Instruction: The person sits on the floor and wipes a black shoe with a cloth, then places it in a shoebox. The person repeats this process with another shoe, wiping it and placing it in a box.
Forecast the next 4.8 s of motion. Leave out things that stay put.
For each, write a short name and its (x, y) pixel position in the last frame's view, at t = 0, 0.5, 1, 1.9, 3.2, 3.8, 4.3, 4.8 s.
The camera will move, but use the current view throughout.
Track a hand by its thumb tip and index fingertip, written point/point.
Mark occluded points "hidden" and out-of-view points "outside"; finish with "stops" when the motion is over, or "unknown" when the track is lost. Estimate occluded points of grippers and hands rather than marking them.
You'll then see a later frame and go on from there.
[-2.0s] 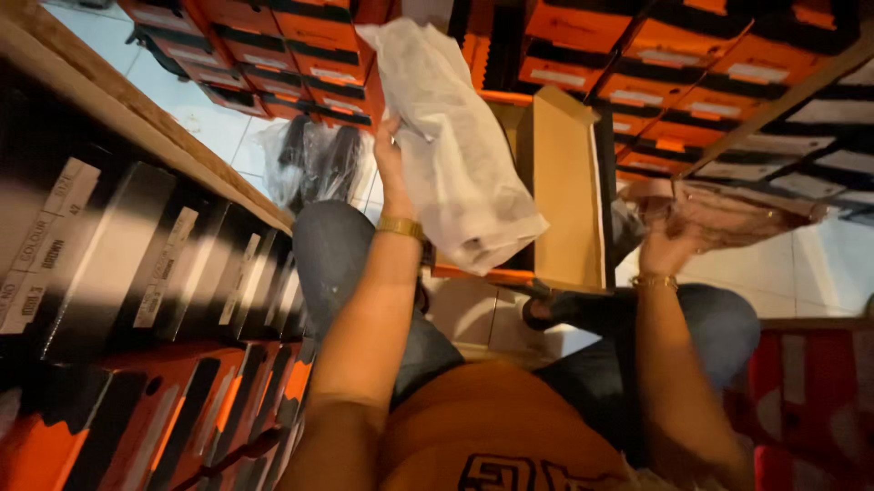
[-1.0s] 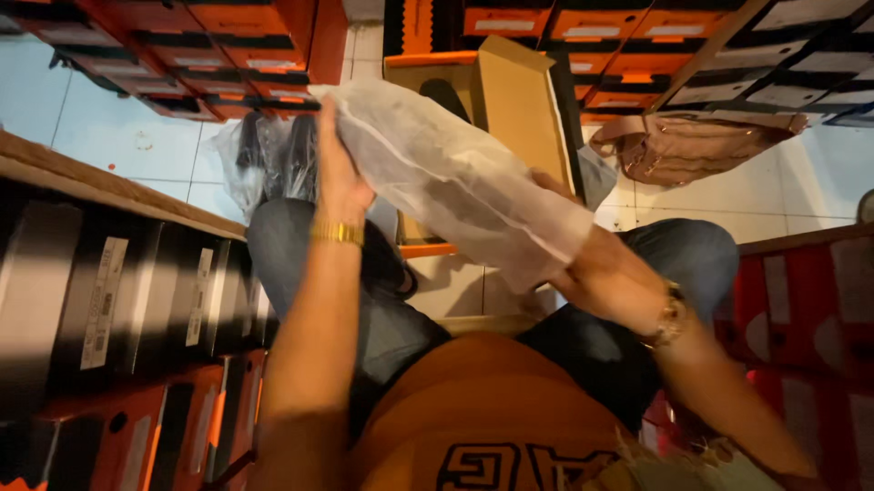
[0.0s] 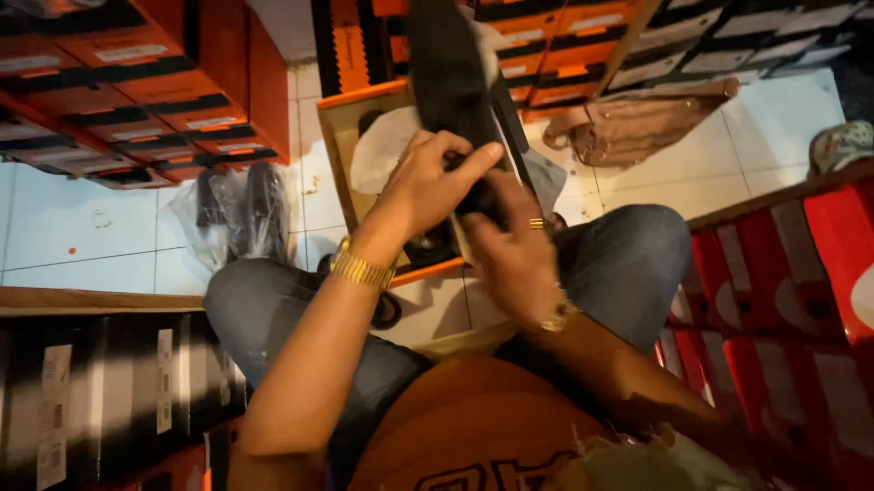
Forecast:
black loafer: (457, 116) (409, 155) (416, 184) (382, 160) (333, 131) (284, 120) (350, 161) (307, 194)
white fabric shoe bag: (389, 150) (484, 87) (443, 134) stops
grey wiping cloth: (544, 180) (540, 173) (560, 21) (387, 186) (406, 120) (362, 156) (500, 120) (363, 166)
left hand: (506, 163)/(473, 168) (390, 161)/(391, 139) (402, 218)/(404, 204) (363, 183)/(363, 157) (354, 165)/(358, 130) (217, 107)/(271, 68) (322, 200)/(338, 179) (407, 218)/(410, 187)
right hand: (469, 222)/(481, 184) (537, 214)/(534, 187) (592, 66)/outside (434, 227)/(391, 203) (457, 211)/(411, 84) (367, 198)/(358, 146) (527, 113)/(515, 83) (409, 184)/(379, 169)

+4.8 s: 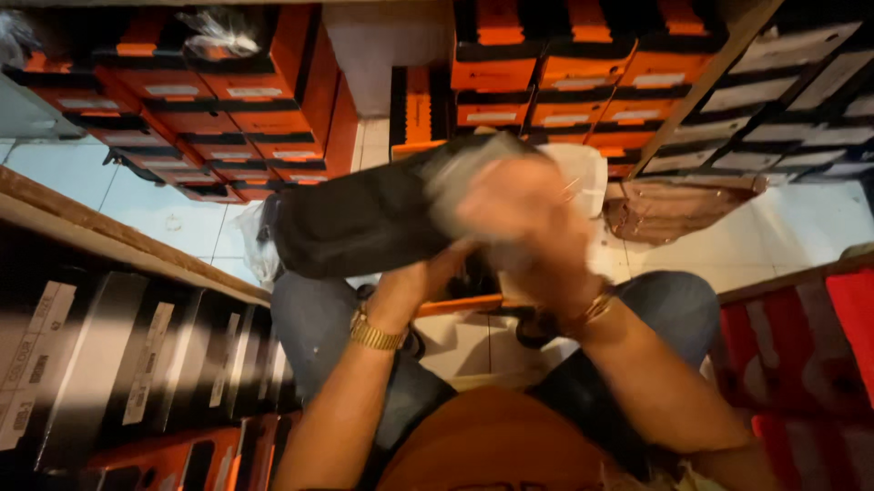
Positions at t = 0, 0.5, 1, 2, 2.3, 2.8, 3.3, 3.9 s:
black loafer: (396, 211) (401, 197) (470, 245) (414, 190) (383, 167) (497, 125) (703, 120) (629, 202)
white fabric shoe bag: (576, 177) (576, 177) (576, 177) (576, 177) (576, 177) (576, 177) (576, 177) (486, 169)
grey wiping cloth: (471, 184) (550, 206) (564, 223) (646, 207) (564, 247) (574, 240) stops
left hand: (476, 242)/(480, 219) (451, 242)/(444, 240) (423, 249)/(430, 241) (347, 200)/(383, 183) (334, 169)/(356, 156) (472, 119)/(472, 124) (667, 152)/(672, 148) (561, 151)/(557, 155)
right hand: (494, 208)/(476, 192) (558, 243)/(541, 225) (574, 234)/(559, 238) (634, 199)/(654, 185) (564, 227)/(559, 219) (594, 225)/(620, 195) (632, 212)/(708, 193) (635, 257)/(654, 232)

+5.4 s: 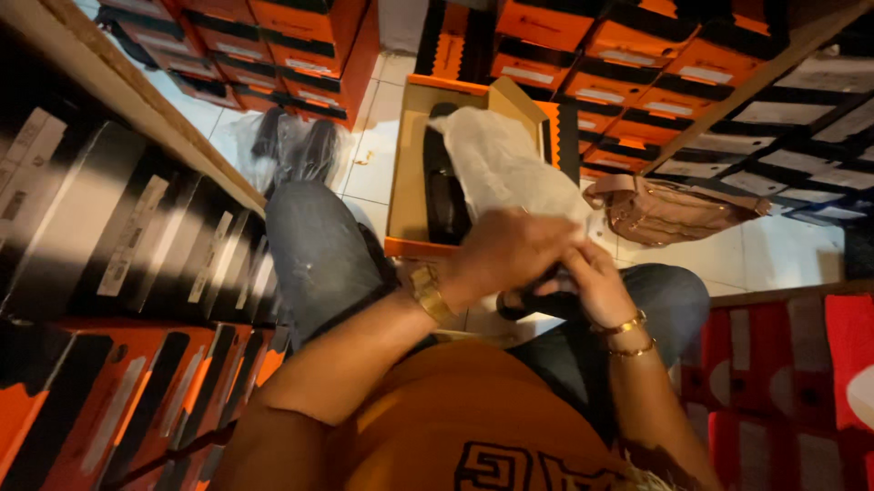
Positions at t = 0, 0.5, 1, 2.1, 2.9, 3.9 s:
black loafer: (526, 205) (533, 168) (474, 113) (356, 142) (415, 154) (417, 170)
white fabric shoe bag: (512, 175) (507, 194) (475, 116) (353, 126) (414, 134) (417, 162)
black loafer: (444, 177) (444, 177) (444, 177) (444, 177) (461, 170) (462, 165)
left hand: (573, 246)/(578, 237) (616, 74)/(597, 73) unknown
right hand: (561, 254)/(550, 243) (553, 172)/(552, 114) (515, 154)/(552, 125) (492, 171)/(490, 155) (473, 203)/(482, 206) (436, 249)/(442, 241)

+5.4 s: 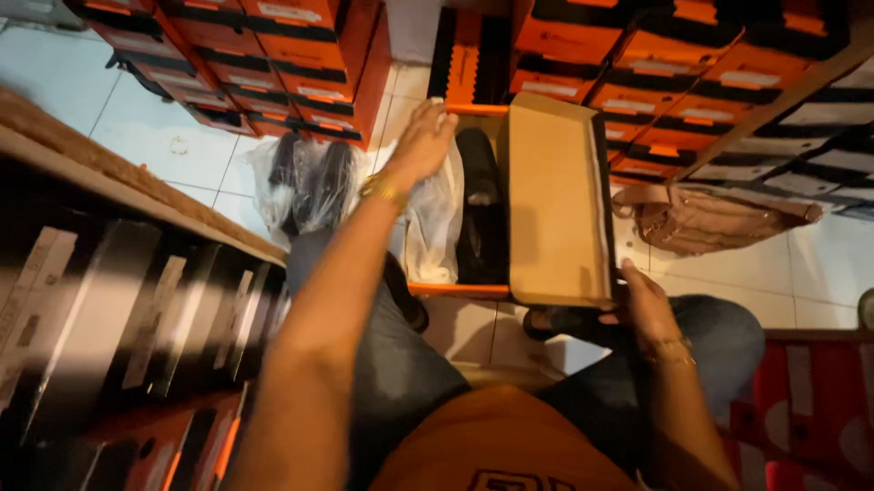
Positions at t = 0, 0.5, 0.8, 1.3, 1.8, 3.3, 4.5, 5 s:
black and orange shoebox: (471, 202) (467, 176) (468, 190) (471, 196) (478, 203) (407, 68) (473, 35) (472, 46)
left hand: (463, 117)/(451, 111) (385, 137)/(397, 133) (439, 235)/(424, 243) (442, 157)/(411, 161) (470, 243)/(434, 233) (389, 66)/(399, 61) (479, 103)/(475, 67) (487, 60)/(439, 36)
right hand: (626, 264)/(615, 280) (449, 305)/(463, 244) (449, 312)/(439, 279) (506, 273)/(535, 226) (519, 262)/(535, 257) (534, 213)/(536, 182) (531, 208)/(541, 160) (526, 233)/(525, 183)

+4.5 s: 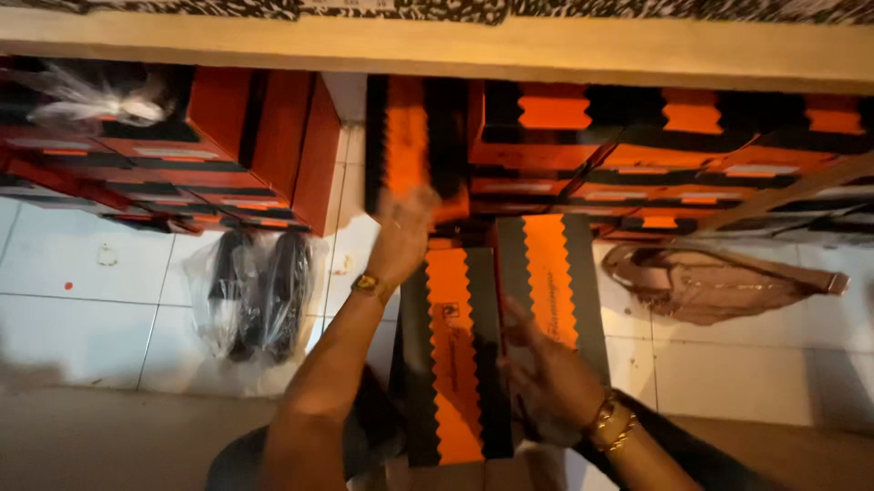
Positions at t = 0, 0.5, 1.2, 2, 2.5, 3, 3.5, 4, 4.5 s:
grey wiping cloth: (546, 416) (546, 416) (546, 416) (537, 397) (532, 386) (557, 369) (608, 385) (650, 406) (566, 485)
black and orange shoebox: (417, 143) (424, 147) (421, 195) stops
black and orange shoebox: (453, 355) (453, 355) (453, 355) (476, 386) (481, 442) stops
black loafer: hidden hidden hidden (473, 375) (473, 375) (472, 386) (511, 367) (508, 432) outside
left hand: (431, 230)/(420, 195) (435, 177)/(375, 152) (390, 231)/(344, 226) (585, 477)/(570, 421) (476, 412)/(465, 407) (498, 387)/(457, 364) (532, 433)/(511, 413) (536, 486)/(521, 426) outside
right hand: (503, 378)/(510, 313) (501, 406)/(494, 340) (589, 371)/(604, 330) (582, 375)/(604, 357) (551, 409)/(540, 379) (577, 359)/(564, 353) (618, 376)/(619, 391) (649, 393)/(664, 368) outside/(557, 474)

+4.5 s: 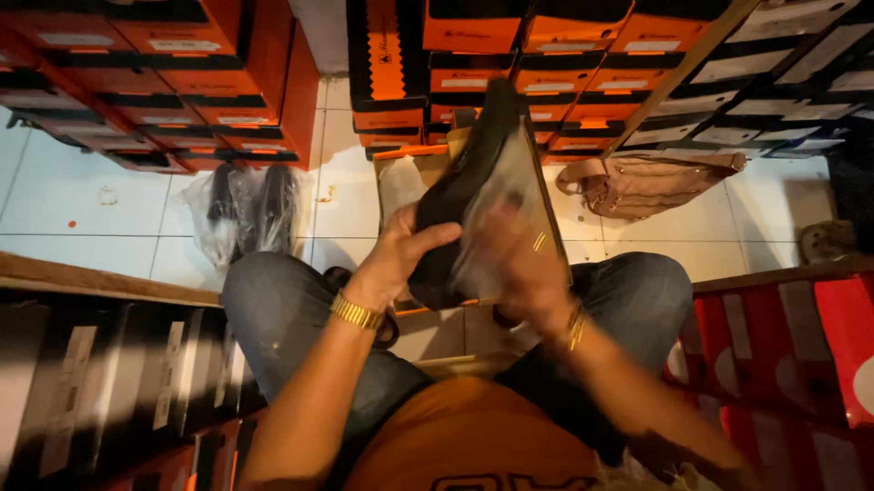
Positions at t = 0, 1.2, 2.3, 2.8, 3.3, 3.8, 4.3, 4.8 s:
grey wiping cloth: (498, 218) (560, 180) (542, 186) (474, 76) (499, 67) (432, 275) (472, 288) (424, 184)
black loafer: (464, 191) (487, 201) (461, 188) (463, 187) (440, 196) (398, 159) (405, 159) (409, 195)
left hand: (467, 245)/(471, 229) (459, 238)/(472, 202) (460, 265)/(461, 226) (442, 233)/(450, 199) (419, 228)/(422, 193) (380, 171)/(385, 154) (375, 172)/(398, 153) (373, 207)/(401, 191)
right hand: (515, 246)/(495, 225) (564, 189)/(563, 161) (553, 174)/(540, 142) (522, 128)/(508, 59) (505, 119)/(482, 47) (459, 306)/(434, 289) (514, 317)/(485, 298) (458, 247)/(417, 211)

